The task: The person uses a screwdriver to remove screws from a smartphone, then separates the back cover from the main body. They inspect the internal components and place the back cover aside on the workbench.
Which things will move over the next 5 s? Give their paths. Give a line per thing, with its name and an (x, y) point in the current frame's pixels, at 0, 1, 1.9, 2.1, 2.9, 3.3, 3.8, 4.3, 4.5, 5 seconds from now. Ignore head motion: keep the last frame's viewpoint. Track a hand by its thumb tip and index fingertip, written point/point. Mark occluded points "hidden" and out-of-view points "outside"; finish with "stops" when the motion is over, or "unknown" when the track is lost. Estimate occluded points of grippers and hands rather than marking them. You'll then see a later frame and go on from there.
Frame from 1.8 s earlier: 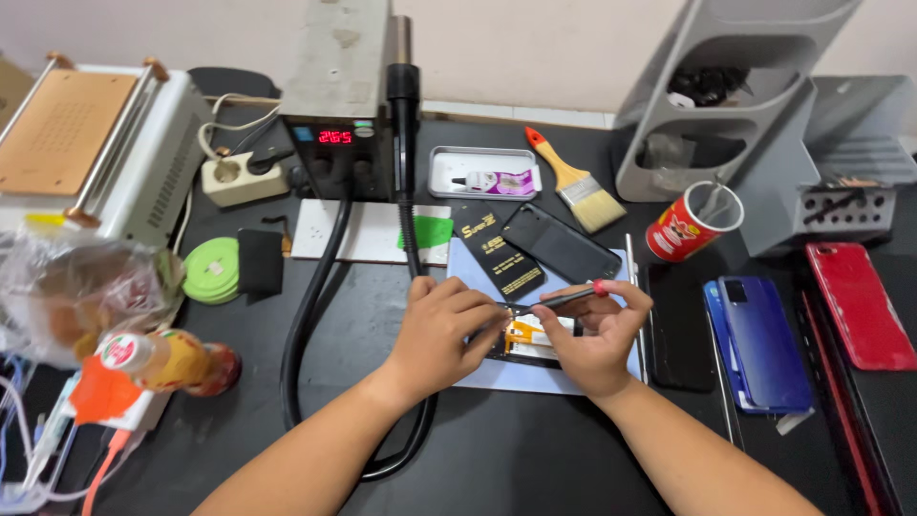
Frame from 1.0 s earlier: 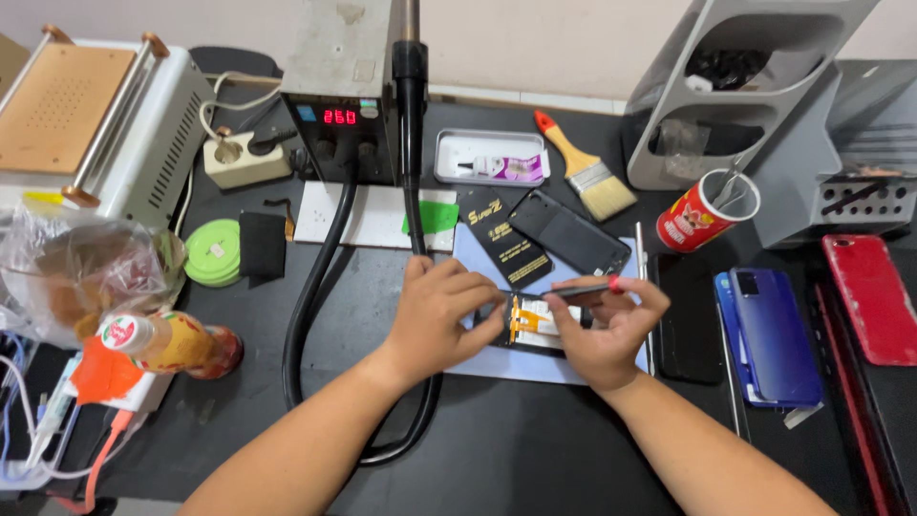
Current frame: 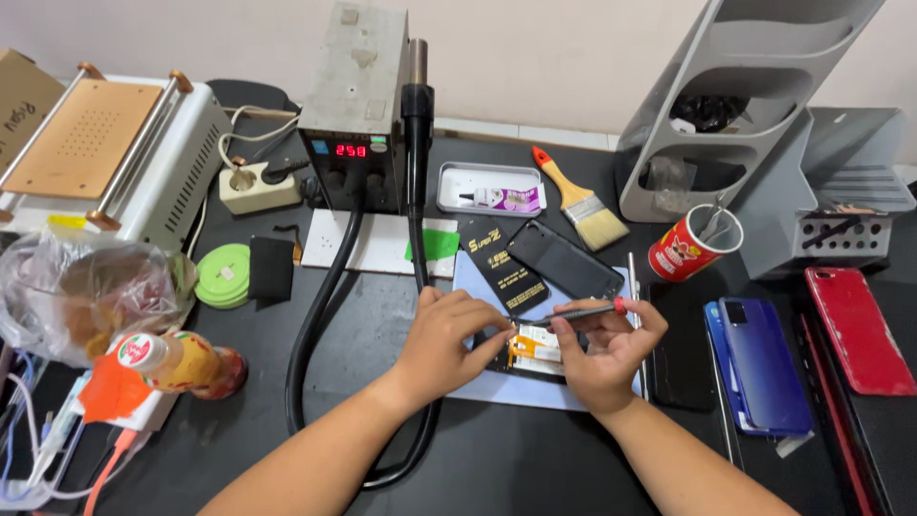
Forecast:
black screwdriver with red cap: (582, 312) (582, 313) (577, 319) (581, 320) (627, 312) (619, 307) (610, 309) (611, 307) (608, 306) (603, 308)
left hand: (508, 336)/(503, 333) (509, 335)/(507, 330) (509, 344)/(503, 338) (530, 385)/(516, 303) (522, 377)/(537, 335) (523, 377)/(547, 338) (521, 381)/(551, 348) (531, 388)/(562, 343) stops
right hand: (555, 324)/(615, 302) (557, 325)/(617, 305) (549, 333)/(610, 313) (552, 331)/(614, 318) (616, 316)/(668, 300) (604, 312)/(653, 296) (593, 314)/(640, 297) (601, 311)/(645, 293) (596, 312)/(640, 293) (591, 315)/(630, 291)

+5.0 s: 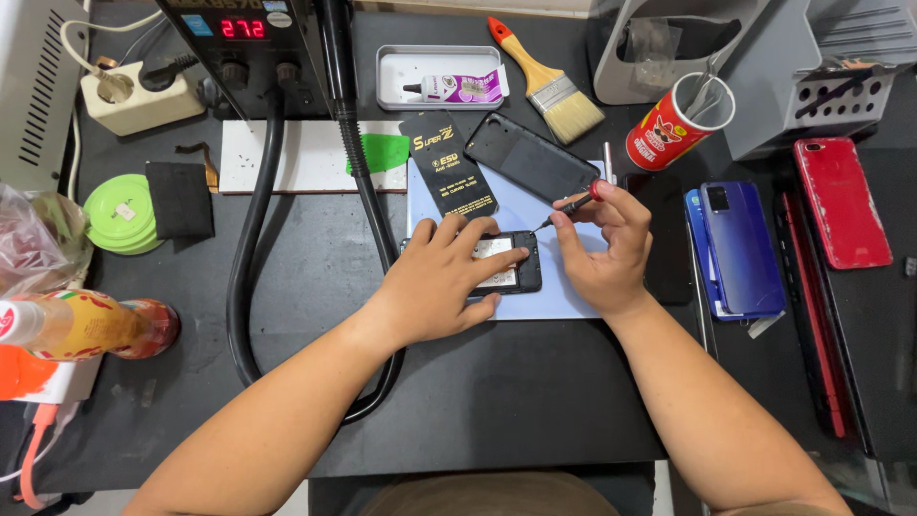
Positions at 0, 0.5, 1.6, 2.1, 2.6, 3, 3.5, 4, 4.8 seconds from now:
black screwdriver with red cap: (569, 209) (563, 208) (565, 215) (558, 212) (553, 215) (550, 217) (586, 193) (553, 207) hidden
black smartphone body: (494, 264) (493, 264) (490, 263) (488, 264) (487, 264) (487, 263) (488, 264) (497, 282) (503, 277)
left hand: (492, 301)/(523, 252) (493, 302)/(523, 252) (492, 302)/(523, 253) (492, 301)/(522, 252) (491, 302)/(521, 254) (491, 301)/(521, 253) (491, 302)/(499, 226) (490, 320)/(505, 246) (495, 311)/(499, 245)
right hand: (556, 218)/(599, 186) (558, 220)/(591, 190) (549, 225)/(584, 198) (552, 227)/(585, 201) (547, 228)/(578, 202) (542, 231)/(567, 206) (586, 210)/(601, 183) (560, 226)/(551, 195) (549, 241)/(539, 219)

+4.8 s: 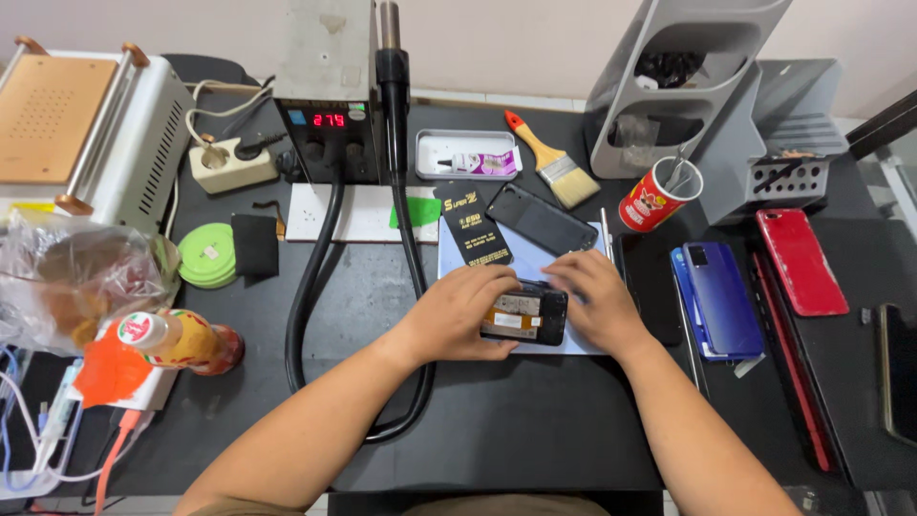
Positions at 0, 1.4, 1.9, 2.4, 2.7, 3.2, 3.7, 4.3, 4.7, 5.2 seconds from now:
black smartphone body: (519, 312) (481, 257) (455, 247) (480, 259) (486, 274) (499, 286) (498, 290) (501, 315) (496, 292) (500, 289)
black phone back cover: (540, 222) (526, 211) (497, 240) (482, 255) (486, 271) (499, 283) (497, 287) (500, 312) (495, 290) (498, 286)
left hand: (511, 343)/(516, 285) (474, 256)/(479, 242) (440, 233)/(473, 226) (446, 239)/(477, 237) (457, 245)/(485, 252) (478, 256)/(498, 271) (479, 258)/(502, 269) (501, 278)/(503, 296) (481, 258)/(498, 272) (476, 257)/(500, 271)
right hand: (555, 287)/(545, 268) (544, 239)/(550, 234) (531, 245)/(527, 239) (509, 268)/(515, 261) (509, 271)/(523, 265) (533, 250)/(529, 249) (538, 247)/(530, 252) (522, 252)/(514, 258) (531, 246)/(517, 251) (536, 254)/(517, 276)

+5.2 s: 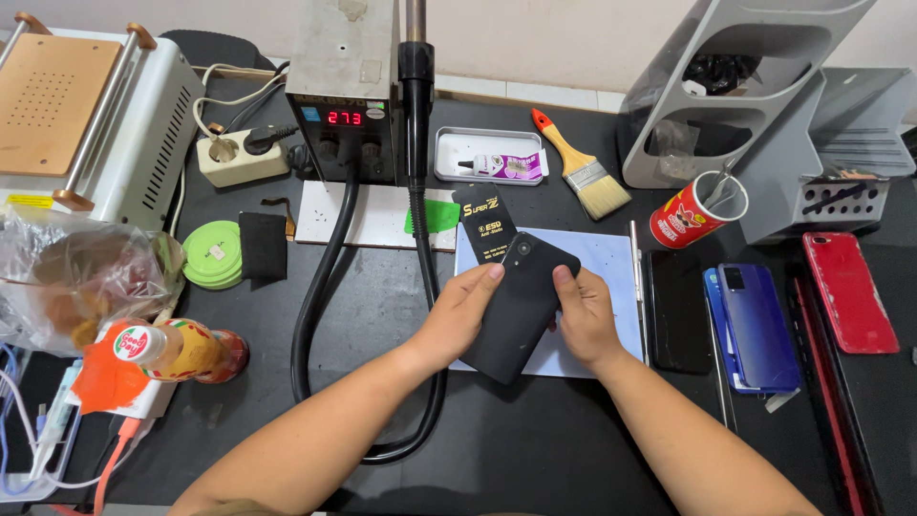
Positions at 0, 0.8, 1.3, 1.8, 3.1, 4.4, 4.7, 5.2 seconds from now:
black smartphone body: (520, 307) (484, 266) (511, 246) (551, 235) (567, 251) (551, 267) (544, 273) (527, 248)
black phone back cover: (520, 307) (484, 266) (511, 246) (551, 235) (567, 248) hidden hidden hidden
left hand: (497, 272)/(521, 286) (442, 242)/(479, 238) (471, 252)/(506, 252) (495, 266)/(533, 266) (498, 271)/(510, 254) (490, 289)/(502, 279) (499, 299)/(509, 287) (488, 264)/(496, 237)
right hand: (562, 271)/(539, 292) (505, 320)/(514, 344) (529, 304)/(531, 338) (553, 300)/(544, 332) (585, 259)/(642, 200) (553, 287)/(582, 260) (549, 295)/(573, 277) (557, 298)/(627, 243)

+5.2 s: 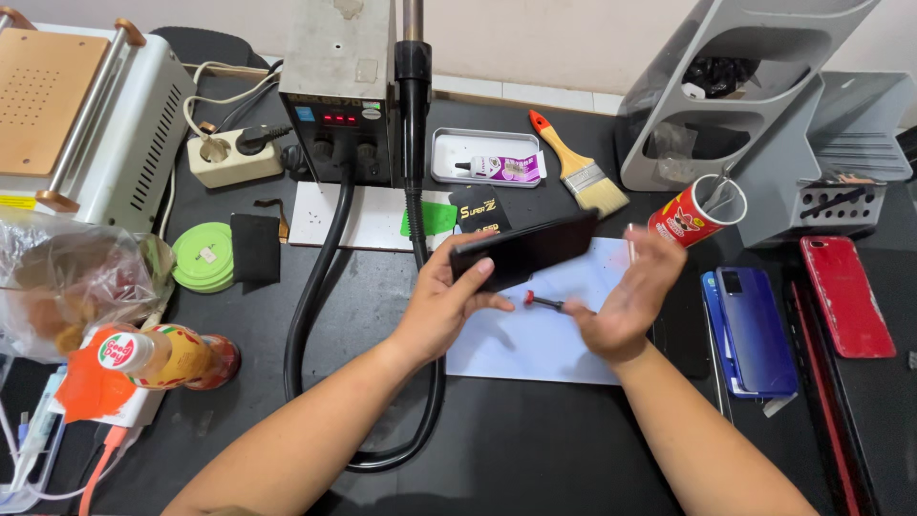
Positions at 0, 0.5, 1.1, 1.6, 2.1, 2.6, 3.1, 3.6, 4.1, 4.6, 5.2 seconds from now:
black smartphone body: (524, 249) (526, 281) (526, 290) (513, 275) (546, 270) (522, 258) (524, 273) (519, 267) (515, 278) (520, 300) (524, 280)
black phone back cover: hidden hidden hidden hidden hidden (522, 258) (524, 273) (519, 267) (515, 278) hidden hidden
left hand: (484, 266)/(493, 238) (505, 291)/(513, 270) (506, 292)/(509, 280) (484, 263)/(490, 253) (513, 289)/(511, 253) (496, 316)/(539, 283) (507, 302)/(537, 311) (509, 290)/(511, 254) (500, 295)/(520, 264) (492, 308)/(536, 330) (508, 298)/(535, 299)
right hand: (555, 301)/(626, 246) (556, 277)/(570, 258) (546, 290)/(576, 263) (557, 284)/(583, 250) (605, 252)/(591, 254) (563, 303)/(577, 255) (547, 289)/(558, 248) (525, 312)/(549, 242) (514, 322)/(543, 249) (539, 295)/(583, 236) (542, 281)/(585, 226)

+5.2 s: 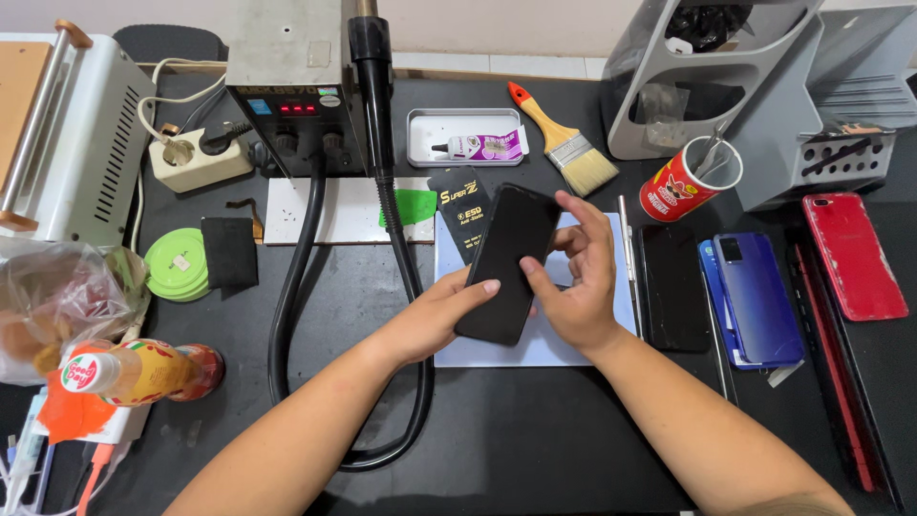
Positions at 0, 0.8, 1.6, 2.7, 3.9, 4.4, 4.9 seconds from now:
black screwdriver with red cap: (548, 285) (548, 285) (544, 329) (536, 331) (493, 287) (498, 282) (495, 298)
black smartphone body: (507, 264) (543, 221) (591, 216) (574, 236) (577, 235) (577, 237) (590, 251)
left hand: (492, 283)/(521, 282) (521, 323)/(520, 262) (514, 321)/(523, 314) (510, 337)/(506, 330) (499, 299)/(478, 303) (497, 295)/(480, 297) (497, 309)/(485, 305)
right hand: (526, 263)/(566, 202) (529, 271)/(562, 198) (578, 255)/(610, 200) (566, 275)/(589, 222) (567, 270)/(597, 225) (566, 272)/(599, 225) (508, 297)/(505, 262)

